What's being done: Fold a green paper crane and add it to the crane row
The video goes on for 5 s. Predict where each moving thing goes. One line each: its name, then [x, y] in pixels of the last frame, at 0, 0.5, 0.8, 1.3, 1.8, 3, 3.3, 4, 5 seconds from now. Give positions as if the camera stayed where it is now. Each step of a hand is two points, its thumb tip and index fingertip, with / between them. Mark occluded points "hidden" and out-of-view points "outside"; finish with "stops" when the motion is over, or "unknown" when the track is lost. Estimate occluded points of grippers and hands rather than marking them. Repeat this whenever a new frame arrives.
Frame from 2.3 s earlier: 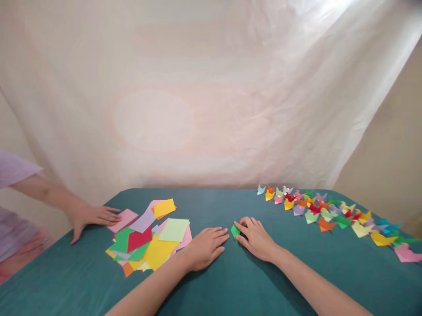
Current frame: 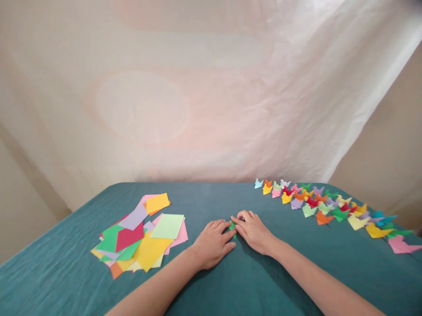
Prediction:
right hand: [237, 227]/[230, 219] [238, 224]/[230, 218] [237, 224]/[231, 217] [242, 224]/[240, 225] stops

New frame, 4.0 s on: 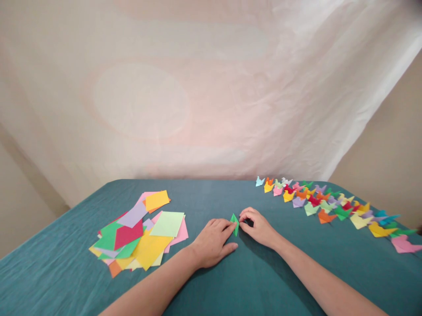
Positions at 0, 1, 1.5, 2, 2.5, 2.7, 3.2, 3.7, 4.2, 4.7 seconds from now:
left hand: [238, 247]/[240, 226] [237, 246]/[239, 228] [235, 244]/[238, 227] [233, 245]/[238, 230] [229, 235]/[233, 228] [226, 232]/[234, 226] [230, 236]/[235, 227] stops
right hand: [243, 223]/[241, 225] [241, 223]/[238, 224] [238, 227]/[235, 224] [239, 228]/[233, 222] [237, 229]/[232, 224] [237, 229]/[232, 224] [237, 230]/[230, 223] [237, 230]/[229, 224] [237, 231]/[230, 227] [236, 234]/[231, 232]

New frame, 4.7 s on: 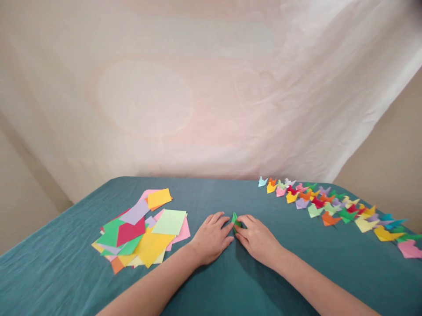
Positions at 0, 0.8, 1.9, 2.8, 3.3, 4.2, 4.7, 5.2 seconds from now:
left hand: [234, 239]/[237, 225] [233, 236]/[236, 226] [232, 225]/[231, 224] [230, 220]/[230, 227] stops
right hand: [239, 234]/[234, 231] [240, 223]/[241, 219] [232, 226]/[233, 218] [229, 226]/[233, 231] [230, 226]/[234, 234] [231, 227]/[232, 236] [231, 228]/[236, 237] [232, 227]/[237, 235]

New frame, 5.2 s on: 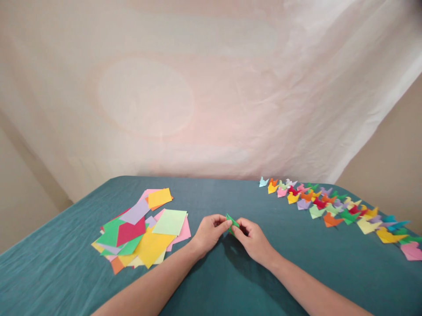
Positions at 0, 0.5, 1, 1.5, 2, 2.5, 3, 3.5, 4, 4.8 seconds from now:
green folded paper crane: [232, 224] [235, 222] [235, 223] [232, 218] [231, 221] [232, 232] [232, 234] [231, 230] [233, 227] [234, 232]
left hand: [232, 223]/[232, 226] [232, 225]/[230, 228] [231, 224]/[230, 227] [229, 221]/[228, 225] [230, 218]/[231, 222] [234, 225]/[236, 231] [234, 227]/[237, 231] [233, 224]/[235, 227] [230, 217]/[238, 221] [236, 230]/[235, 230]
right hand: [233, 228]/[238, 236] [235, 225]/[238, 232] [235, 224]/[237, 230] [232, 227]/[234, 236] [230, 230]/[235, 239] [239, 222]/[233, 217] [238, 224]/[232, 220] [238, 224]/[234, 218] [237, 225]/[235, 216] [240, 222]/[235, 219]

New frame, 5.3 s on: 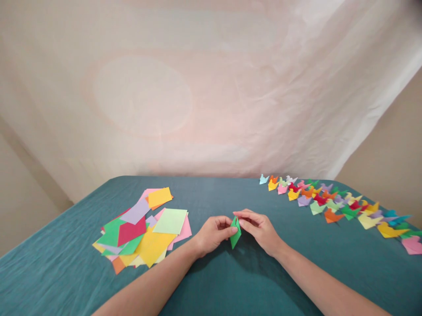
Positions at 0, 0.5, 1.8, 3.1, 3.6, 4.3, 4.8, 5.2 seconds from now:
left hand: [238, 231]/[235, 232] [238, 229]/[238, 230] [238, 226]/[240, 229] [236, 224]/[238, 228] [234, 220]/[237, 227] [235, 224]/[240, 222] [236, 225]/[241, 228] [238, 225]/[241, 228]
right hand: [241, 221]/[234, 217] [241, 222]/[236, 220] [242, 223]/[239, 225] stops

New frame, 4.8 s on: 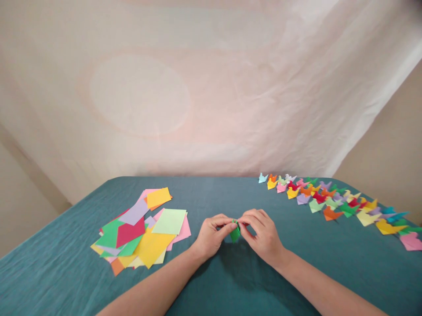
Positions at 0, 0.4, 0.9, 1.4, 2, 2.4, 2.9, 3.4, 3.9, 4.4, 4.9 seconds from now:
green folded paper crane: [235, 232] [235, 231] [236, 232] [235, 229] [238, 224] [237, 224] [236, 225] [237, 224] [237, 224] [246, 220] [251, 219]
left hand: [236, 225]/[240, 227] [237, 225]/[241, 227] [237, 226]/[241, 226] [236, 225]/[241, 223] [235, 228]/[240, 223] [234, 228]/[240, 223] [234, 227]/[240, 223] [235, 228]/[241, 225] [235, 227]/[241, 224] [244, 223]/[249, 220] [252, 217]/[257, 215]
right hand: [243, 224]/[238, 225] [243, 224]/[239, 226] [243, 225]/[239, 227] [244, 223]/[243, 224] [240, 225]/[241, 229] [239, 225]/[240, 229] [239, 225]/[240, 230] [241, 224]/[242, 232] [240, 224]/[240, 229] [248, 220]/[249, 225] [256, 215]/[258, 220]

